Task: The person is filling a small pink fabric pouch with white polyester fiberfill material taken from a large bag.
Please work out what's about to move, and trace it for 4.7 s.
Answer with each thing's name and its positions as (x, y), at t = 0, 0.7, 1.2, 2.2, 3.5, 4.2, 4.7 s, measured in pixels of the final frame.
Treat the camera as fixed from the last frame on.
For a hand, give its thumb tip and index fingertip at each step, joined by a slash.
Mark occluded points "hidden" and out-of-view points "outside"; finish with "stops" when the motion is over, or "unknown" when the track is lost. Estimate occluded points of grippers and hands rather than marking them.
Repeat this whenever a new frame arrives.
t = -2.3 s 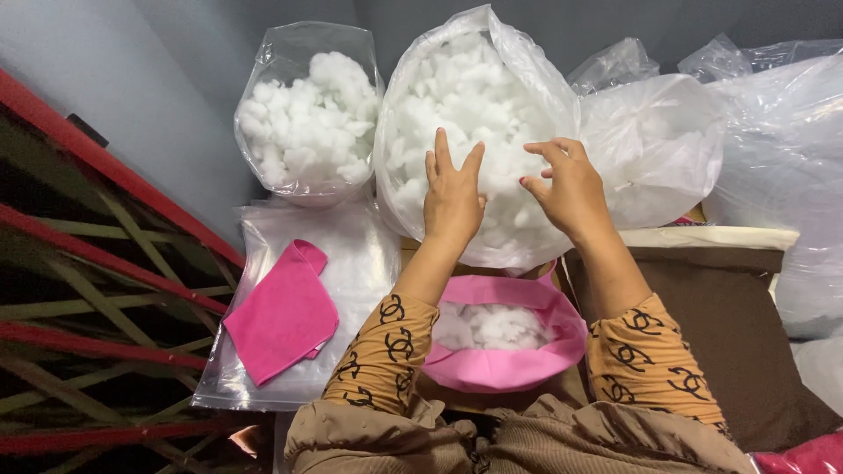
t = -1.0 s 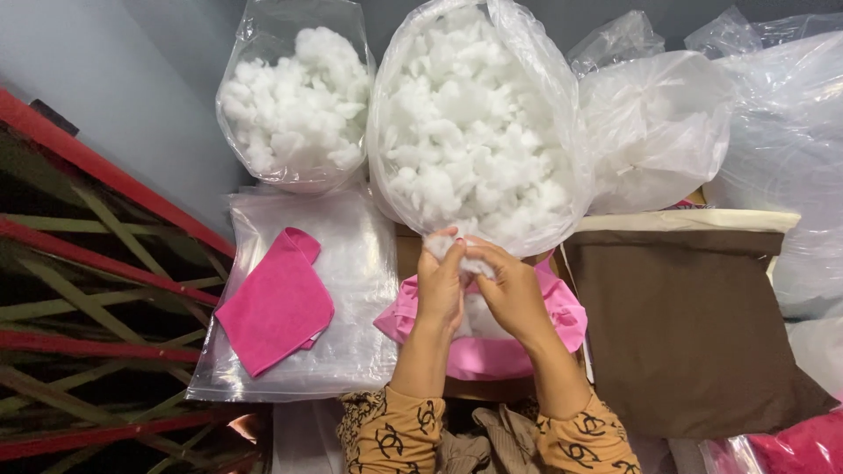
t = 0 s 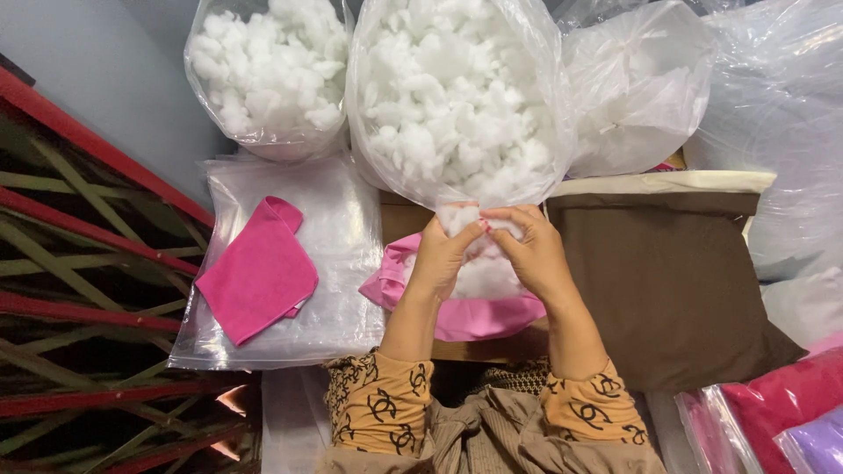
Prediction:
handful of white fiberfill: (472, 228) (465, 270) (460, 279) (457, 263) stops
left hand: (487, 220)/(473, 203) (452, 272)/(452, 255) (440, 295)/(441, 273) (455, 265)/(453, 224) (441, 238)/(445, 224) (429, 240)/(431, 217) (448, 252)/(450, 243)
right hand: (493, 232)/(486, 211) (485, 267)/(474, 255) (487, 277)/(479, 269) (469, 262)/(461, 234) (476, 244)/(469, 230) (508, 236)/(501, 210) (481, 274)/(473, 258)

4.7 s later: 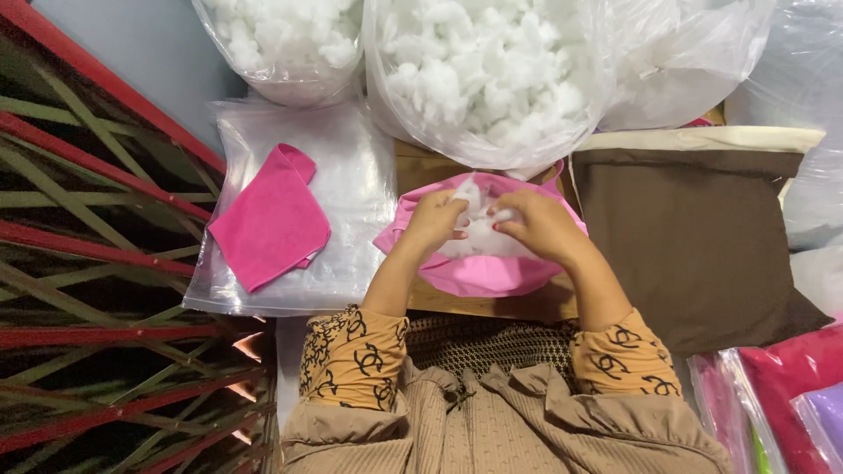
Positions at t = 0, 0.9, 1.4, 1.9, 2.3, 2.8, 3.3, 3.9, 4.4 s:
handful of white fiberfill: (479, 216) (492, 207) (501, 233) (519, 223) (502, 221) (498, 229) (491, 233) (492, 226) hidden
left hand: (465, 207)/(467, 198) (480, 205)/(481, 201) (492, 244)/(491, 230) (508, 227)/(509, 200) (481, 210)/(488, 196) (484, 218)/(486, 197) (486, 218)/(476, 205) (489, 249)/(488, 220) (460, 103)/(462, 67)
right hand: (499, 229)/(491, 212) (494, 216)/(496, 197) (540, 256)/(529, 250) (549, 214)/(533, 198) (523, 204)/(529, 184) (513, 237)/(502, 213) (504, 242)/(498, 227) (503, 245)/(495, 211) (480, 108)/(493, 45)

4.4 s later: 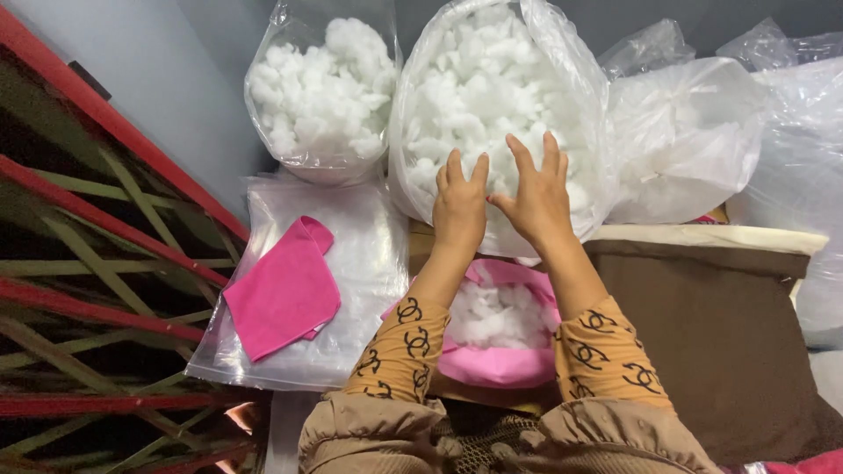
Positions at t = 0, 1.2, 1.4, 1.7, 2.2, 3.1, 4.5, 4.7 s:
handful of white fiberfill: hidden (505, 290) (513, 293) (516, 293) (507, 307) (501, 310) (512, 326) (508, 329)
left hand: (476, 195)/(480, 166) (499, 279)/(500, 270) (503, 282)/(502, 272) (504, 297)/(507, 283) (481, 298)/(481, 283) (480, 298)/(480, 280) (507, 336)/(502, 312) (501, 291)/(495, 275)
right hand: (496, 201)/(508, 148) (531, 299)/(527, 282) (540, 289)/(541, 267) (502, 305)/(508, 262) (528, 292)/(530, 280) (526, 313)/(525, 305) (520, 337)/(513, 309) (520, 303)/(521, 278)

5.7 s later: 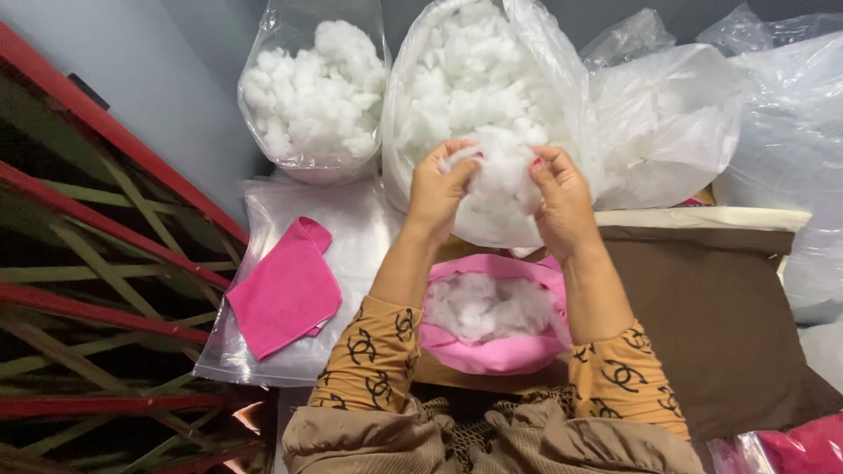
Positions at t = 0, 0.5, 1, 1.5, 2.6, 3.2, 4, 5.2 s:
handful of white fiberfill: (498, 169) (520, 149) (585, 194) (492, 296) (490, 311) (505, 296) (504, 295) (519, 299)
left hand: (479, 167)/(478, 145) (494, 174)/(494, 130) (471, 206)/(463, 170) (502, 272)/(504, 263) (471, 322)/(483, 316) (499, 320)/(494, 265) (491, 303)/(495, 279) (483, 277)/(483, 266)
right hand: (530, 160)/(527, 154) (521, 146)/(536, 125) (565, 182)/(574, 162) (497, 303)/(492, 266) (507, 341)/(498, 304) (504, 313)/(502, 273) (512, 289)/(512, 282) (553, 291)/(550, 276)

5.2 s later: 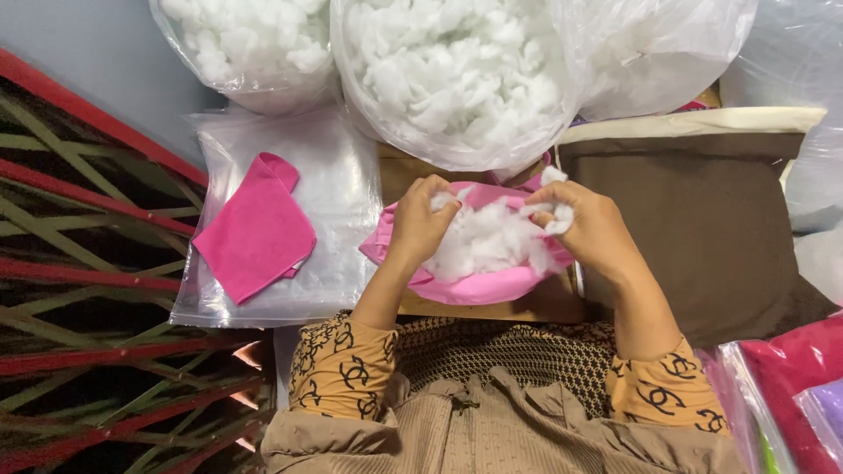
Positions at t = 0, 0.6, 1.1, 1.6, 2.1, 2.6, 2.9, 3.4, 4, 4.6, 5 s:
handful of white fiberfill: (495, 229) (497, 238) (535, 223) (505, 236) hidden hidden hidden hidden hidden hidden hidden
left hand: (457, 208)/(457, 196) (483, 269)/(482, 229) (527, 227)/(525, 191) (463, 223)/(470, 215) (478, 265)/(472, 251) (443, 261)/(450, 242) (463, 256)/(456, 235) (456, 272)/(459, 228) (440, 235)/(442, 228) (492, 269)/(478, 252) (431, 222)/(433, 216)
right hand: (531, 218)/(528, 202) (536, 253)/(520, 229) (540, 211)/(526, 178) (542, 216)/(532, 195) (528, 238)/(514, 216) (503, 252)/(490, 235) (510, 268)/(488, 226) (501, 265)/(481, 238) (462, 275)/(457, 246) (516, 251)/(499, 230) (509, 238)/(504, 209)

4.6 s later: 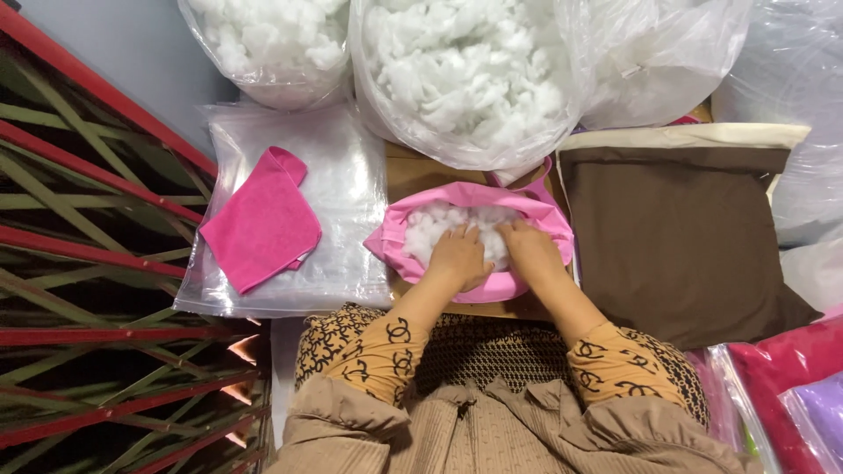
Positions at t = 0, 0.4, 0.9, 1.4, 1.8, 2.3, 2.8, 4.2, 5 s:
handful of white fiberfill: hidden hidden hidden hidden hidden hidden hidden (498, 63) (493, 165)
left hand: (492, 265)/(478, 249) (434, 219)/(436, 214) (415, 230)/(415, 213) (458, 234)/(463, 231) (497, 255)/(493, 232) (463, 244)/(469, 243) (432, 263)/(457, 219) (482, 76)/(483, 56) (434, 155)/(440, 147)
right hand: (514, 250)/(498, 229) (510, 233)/(506, 206) (504, 220)/(509, 192) (485, 259)/(478, 246) (498, 265)/(494, 253) (514, 249)/(505, 225) (475, 261)/(468, 216) (506, 68)/(514, 40) (504, 172)/(523, 157)

